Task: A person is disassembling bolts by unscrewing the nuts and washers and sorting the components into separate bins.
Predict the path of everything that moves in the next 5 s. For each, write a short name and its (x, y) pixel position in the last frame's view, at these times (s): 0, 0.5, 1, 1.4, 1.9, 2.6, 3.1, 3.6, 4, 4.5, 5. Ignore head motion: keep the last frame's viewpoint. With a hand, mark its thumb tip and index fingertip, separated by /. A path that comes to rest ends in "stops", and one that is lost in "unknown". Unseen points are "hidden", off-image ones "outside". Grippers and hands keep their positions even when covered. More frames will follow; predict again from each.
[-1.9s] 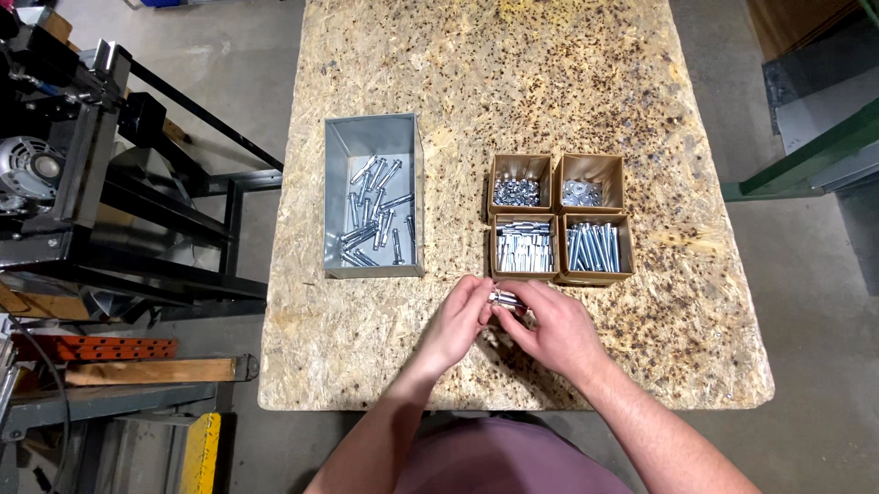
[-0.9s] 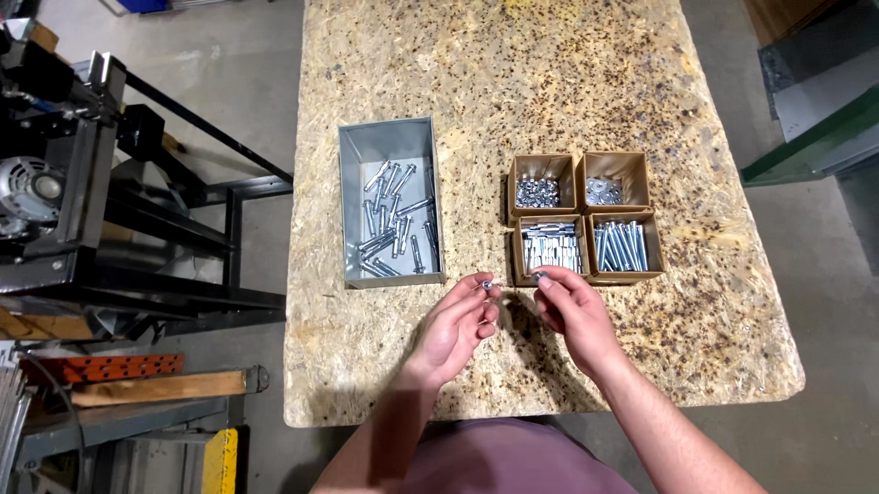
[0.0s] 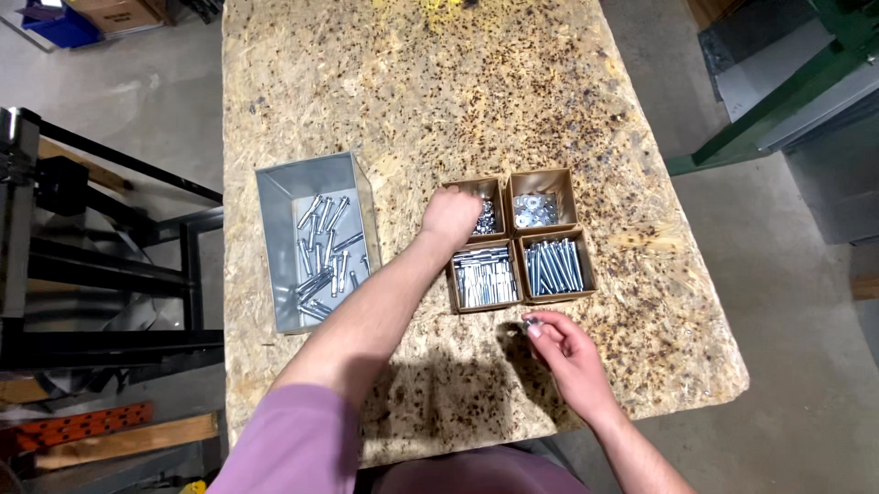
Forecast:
steel hex bolt: (536, 327) (556, 331) (500, 327) (454, 348) (472, 349) (486, 336) (533, 321) (566, 326) (574, 328) (518, 338) (466, 362)
flat steel washer: (530, 322) (541, 321) (483, 320) (444, 341) (404, 333) (427, 336) (477, 268) hidden hidden hidden hidden
metal spacer sleeve: (537, 328) (555, 330) (500, 327) (454, 348) (474, 350) (486, 336) (533, 321) (566, 326) (574, 328) (516, 337) (460, 359)
left hand: (452, 225)/(467, 213) (458, 214)/(476, 207) (485, 328)/(482, 312) (442, 346)/(443, 328) (393, 339)/(404, 329) (419, 344)/(406, 339) (478, 275)/(474, 274) (532, 208)/(549, 203) (535, 205)/(551, 203) (499, 337)/(501, 331) (438, 355)/(440, 341)
right hand: (536, 336)/(526, 321) (546, 336)/(537, 318) (483, 337)/(480, 311) (448, 363)/(443, 335) (461, 348)/(459, 330) (496, 338)/(487, 325) (542, 326)/(529, 316) (578, 332)/(565, 325) (586, 334)/(571, 325) (510, 335)/(500, 324) (456, 367)/(452, 338)

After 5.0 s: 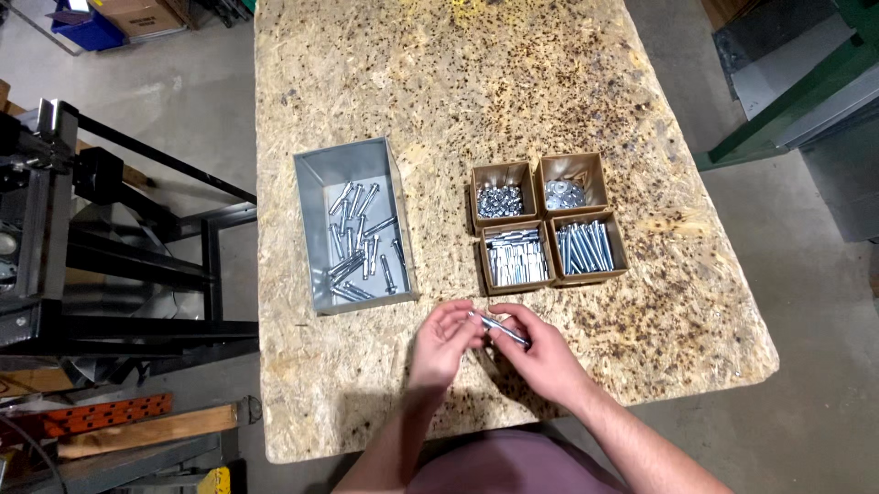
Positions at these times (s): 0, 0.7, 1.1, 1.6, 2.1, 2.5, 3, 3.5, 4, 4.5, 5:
steel hex bolt: (504, 329) (494, 327) (515, 330) (560, 336) (592, 333) (594, 332) (582, 323) (542, 312) (505, 336) (505, 334) (559, 308)
metal spacer sleeve: (499, 327) (476, 307) (466, 297) (488, 246) hidden hidden hidden hidden hidden hidden hidden
left hand: (477, 322)/(478, 311) (468, 311)/(462, 286) (454, 301)/(446, 280) (502, 256)/(497, 238) (530, 239)/(534, 233) (512, 252)/(516, 243) (518, 271)/(533, 253) (517, 327)/(513, 308) (503, 315)/(502, 299) (495, 305)/(499, 289) (508, 313)/(506, 293)
right hand: (496, 334)/(490, 308) (508, 330)/(492, 324) (524, 332)/(505, 321) (564, 328)/(551, 312) (599, 327)/(587, 313) (602, 325)/(589, 309) (591, 316)/(590, 293) (557, 314)/(560, 298) (515, 334)/(508, 318) (513, 329)/(499, 315) (567, 306)/(561, 290)

